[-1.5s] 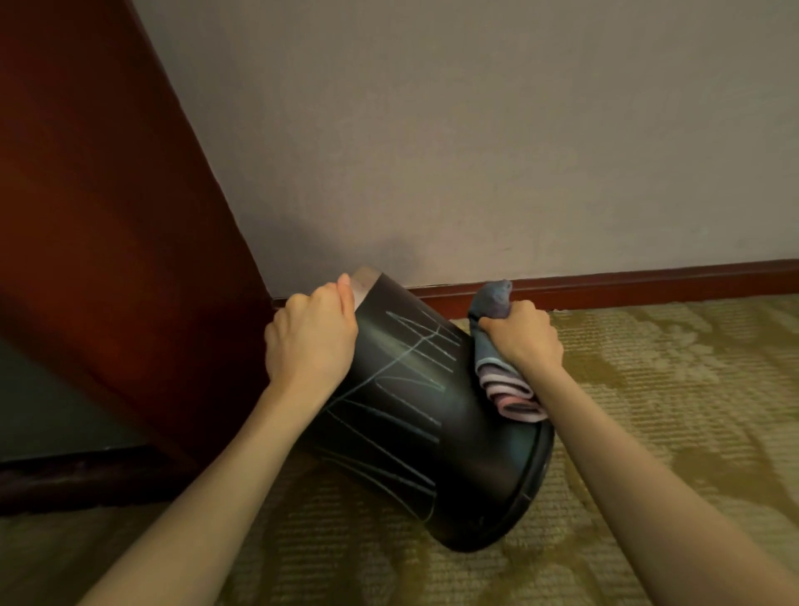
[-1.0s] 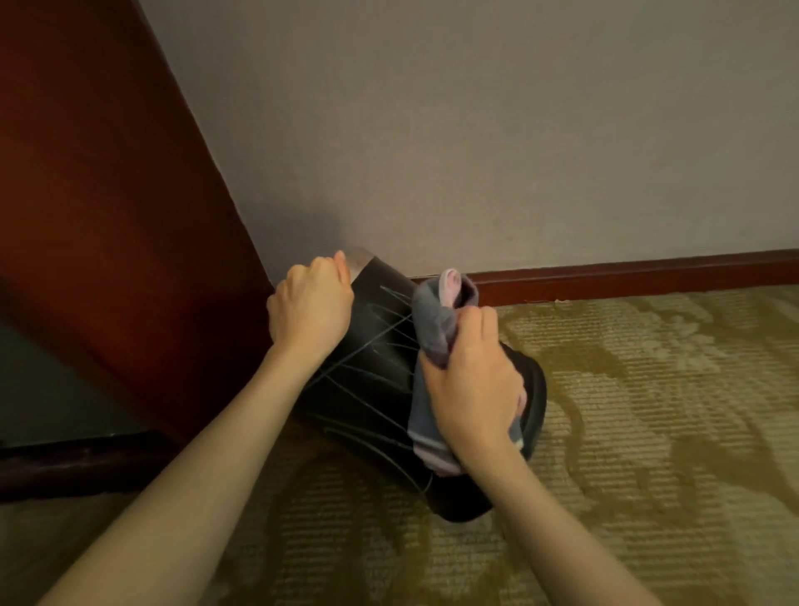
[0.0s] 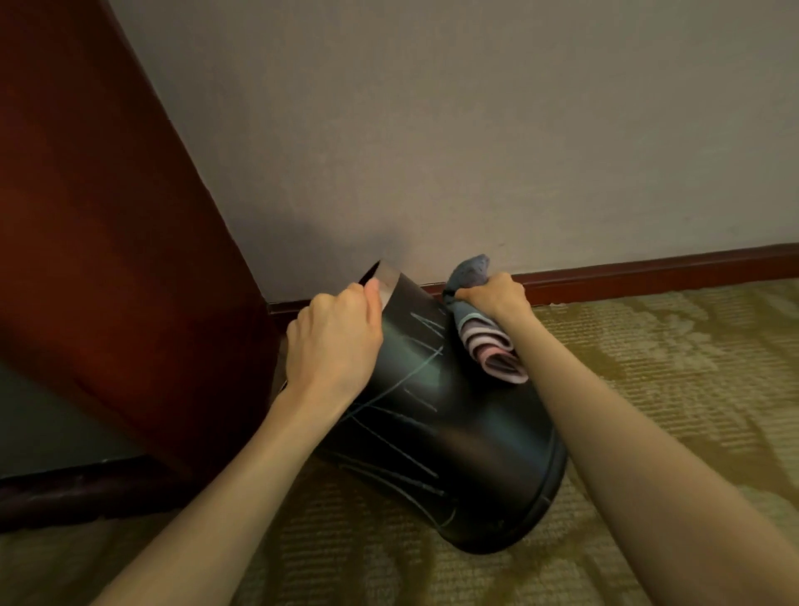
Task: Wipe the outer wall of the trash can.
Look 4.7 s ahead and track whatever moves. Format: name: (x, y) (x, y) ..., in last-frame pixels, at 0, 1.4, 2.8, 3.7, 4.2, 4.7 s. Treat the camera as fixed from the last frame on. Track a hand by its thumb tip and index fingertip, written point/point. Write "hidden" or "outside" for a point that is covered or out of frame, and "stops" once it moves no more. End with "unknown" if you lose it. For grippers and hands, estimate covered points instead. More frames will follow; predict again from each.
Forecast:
black trash can with silver rim: (431, 419) (434, 416) (403, 403) (476, 416) (539, 432) (567, 454)
blue-gray and pink rag: (479, 320) (458, 303) (459, 358) (650, 450) (772, 496) (717, 511)
left hand: (376, 275)/(363, 314) (404, 267)/(386, 302) (336, 270)/(323, 311) (505, 288)/(492, 318) (697, 387)/(669, 405) (549, 494)/(491, 471)
right hand: (451, 289)/(481, 294) (453, 259)/(471, 269) (445, 316)/(472, 302) (642, 405)/(660, 418) (767, 446)/(787, 461) (714, 460)/(733, 467)

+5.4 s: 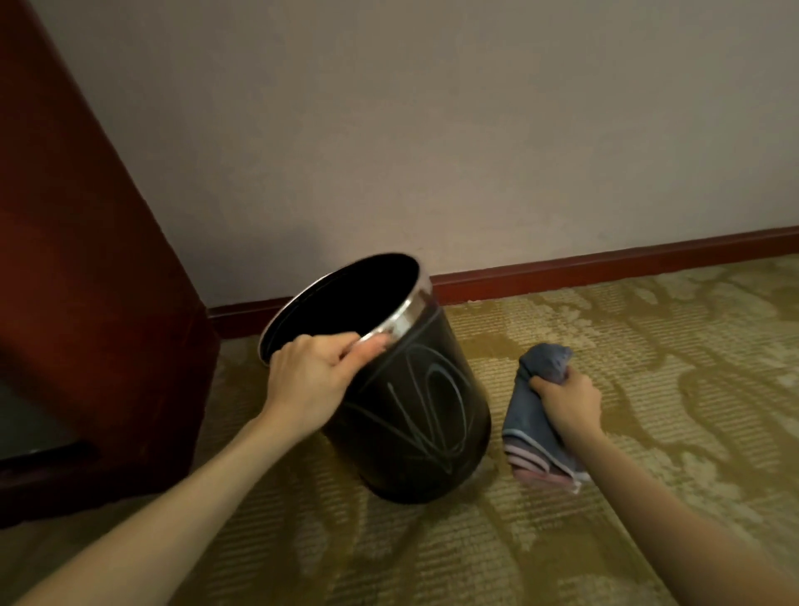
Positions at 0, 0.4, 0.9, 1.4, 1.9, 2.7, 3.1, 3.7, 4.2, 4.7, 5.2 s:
black trash can with silver rim: (387, 377) (333, 377) (322, 378) (321, 369) (311, 367) (326, 370) (329, 373) (322, 365) stops
blue-gray and pink rag: (539, 417) (473, 360) (439, 344) (432, 339) (412, 365) (427, 346) (426, 345) (374, 382) (384, 351) (402, 322) (354, 361)
left hand: (377, 333)/(341, 373) (276, 309)/(270, 345) (264, 289)/(283, 320) (255, 279)/(243, 327) (253, 267)/(240, 314) (263, 289)/(241, 331) (274, 285)/(254, 330) (269, 270)/(251, 318) (264, 281)/(245, 320) (271, 279)/(256, 325) (260, 274)/(246, 324)
right hand: (531, 379)/(545, 385) (464, 327)/(473, 334) (420, 320)/(428, 316) (416, 313)/(429, 314) (408, 334)/(426, 327) (409, 316)/(428, 320) (411, 315)/(429, 319) (364, 371)/(391, 348) (377, 314)/(395, 308) (387, 294)/(410, 297) (345, 341)/(367, 325)

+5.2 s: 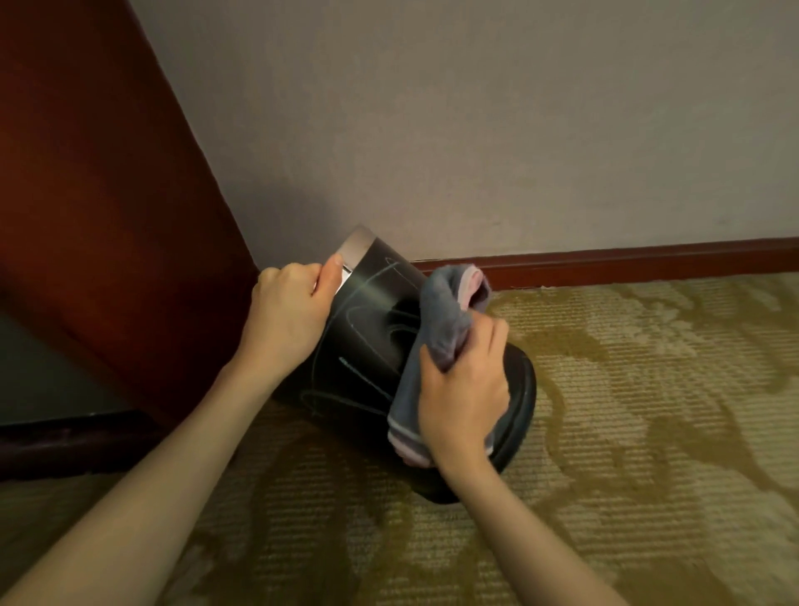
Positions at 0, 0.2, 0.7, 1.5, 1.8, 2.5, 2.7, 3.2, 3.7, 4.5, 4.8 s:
blue-gray and pink rag: (437, 364) (428, 372) (439, 306) (425, 320) (408, 344) (448, 271) (446, 271) (379, 309) (420, 266) (406, 285) (406, 288)
left hand: (335, 251)/(316, 310) (330, 255)/(317, 310) (328, 268)/(320, 319) (334, 249)/(321, 304) (339, 241)/(327, 294) (365, 270)/(348, 323) (364, 263)/(348, 321) (339, 232)/(324, 284) (363, 264)/(355, 318) (356, 254)/(344, 316) (356, 234)/(336, 290)
right hand: (427, 339)/(456, 322) (416, 346)/(443, 328) (431, 262)/(448, 266) (422, 279)/(445, 273) (402, 308)/(430, 301) (426, 236)/(448, 246) (429, 236)/(446, 244) (371, 267)/(399, 264) (409, 221)/(425, 232) (407, 237)/(423, 240) (399, 241)/(425, 238)

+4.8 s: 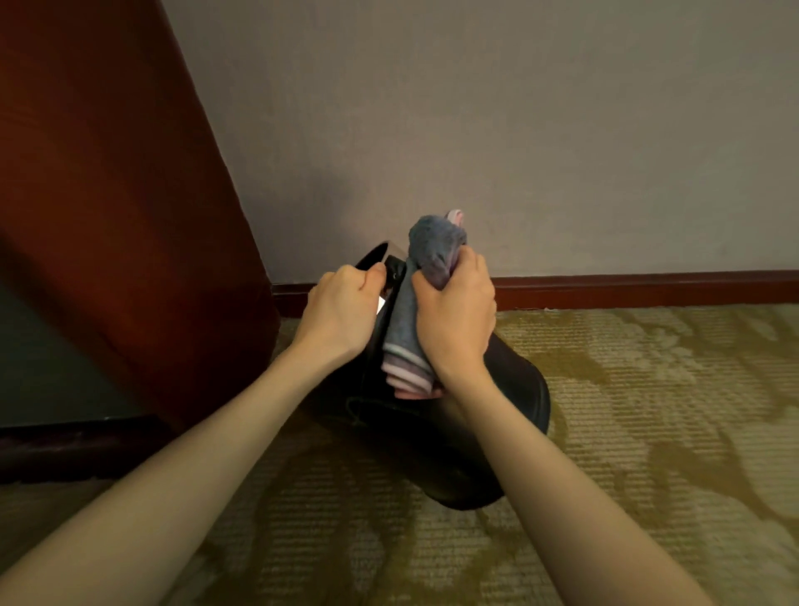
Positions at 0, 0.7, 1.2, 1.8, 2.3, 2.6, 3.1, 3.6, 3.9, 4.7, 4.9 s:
black trash can with silver rim: (415, 381) (435, 386) (521, 436) (524, 443) (481, 424) (448, 384) (395, 357) (397, 355) (406, 358) (412, 354) (412, 355)
blue-gray and pink rag: (422, 307) (570, 413) (659, 504) (631, 515) (603, 475) (553, 410) (499, 346) (461, 389) (484, 342) (452, 362) (443, 377)
left hand: (378, 255)/(358, 307) (414, 266)/(393, 303) (635, 436)/(606, 440) (482, 466)/(437, 431) (492, 384)/(455, 397) (403, 310)/(399, 322) (339, 259)/(335, 297) (342, 258)/(328, 304) (356, 272)/(342, 316) (358, 259)/(351, 306) (361, 264)/(352, 310)
right hand: (418, 263)/(441, 261) (556, 376)/(575, 377) (652, 458)/(664, 480) (629, 469)/(637, 487) (600, 430)/(605, 447) (554, 370)/(559, 379) (495, 308)/(510, 310) (457, 372)/(486, 361) (484, 300)/(500, 300) (449, 342)/(478, 337) (430, 363)/(466, 350)

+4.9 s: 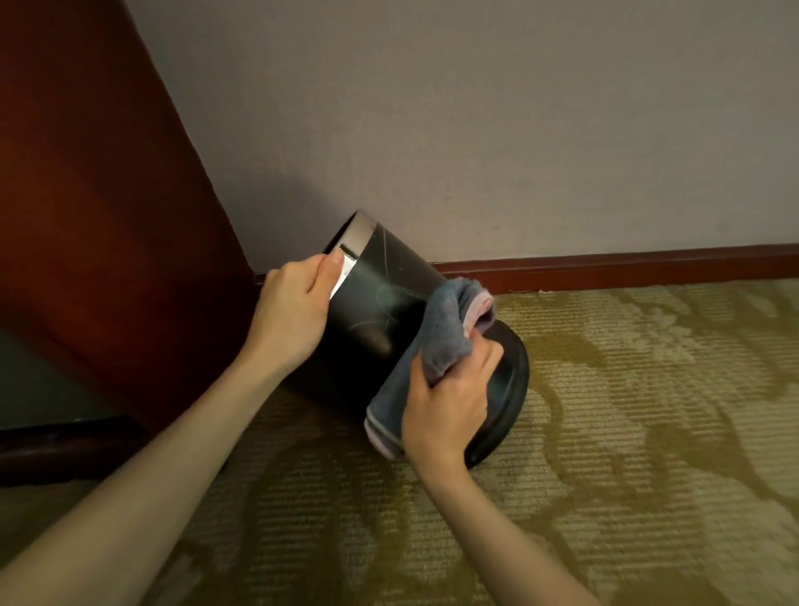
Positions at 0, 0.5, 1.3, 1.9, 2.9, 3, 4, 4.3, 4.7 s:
black trash can with silver rim: (393, 345) (400, 352) (403, 346) (397, 350) (387, 351) (389, 348) (377, 331) (375, 332) (393, 323)
blue-gray and pink rag: (428, 366) (460, 302) (398, 338) (424, 295) (383, 289) (378, 307) (478, 321) (471, 356) (399, 321)
left hand: (335, 248)/(326, 298) (352, 267)/(341, 319) (351, 254)/(335, 309) (366, 275)/(356, 332) (326, 273)/(317, 328) (321, 259)/(315, 309) (309, 229)/(307, 269) (311, 235)/(303, 272) (339, 220)/(349, 241)
right hand: (414, 352)/(452, 337) (452, 256)/(466, 264) (390, 315)/(427, 300) (430, 244)/(445, 243) (362, 250)/(373, 246) (359, 272)/(371, 261) (477, 288)/(492, 287) (472, 323)/(488, 324) (408, 276)/(428, 268)

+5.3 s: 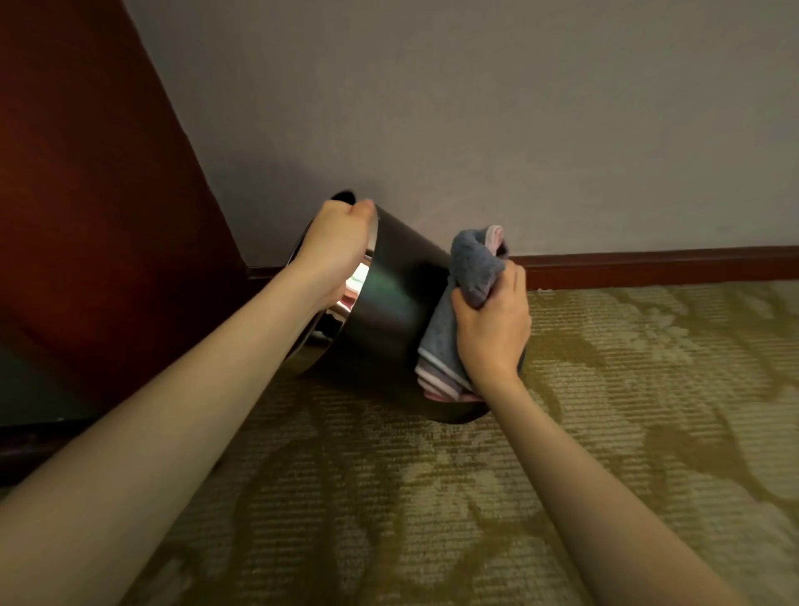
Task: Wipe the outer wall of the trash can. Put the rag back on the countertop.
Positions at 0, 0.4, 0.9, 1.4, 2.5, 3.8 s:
black trash can with silver rim: (399, 312) (417, 314) (489, 349) (494, 350) (494, 350) hidden
blue-gray and pink rag: (461, 317) (546, 376) (674, 400) (714, 333) hidden hidden
left hand: (367, 196)/(367, 227) (438, 191)/(442, 228) (625, 310)/(612, 345) (586, 317)/(583, 284) unknown
right hand: (457, 286)/(482, 272) (542, 345)/(562, 335) (688, 361)/(700, 358) (734, 275)/(729, 269) unknown

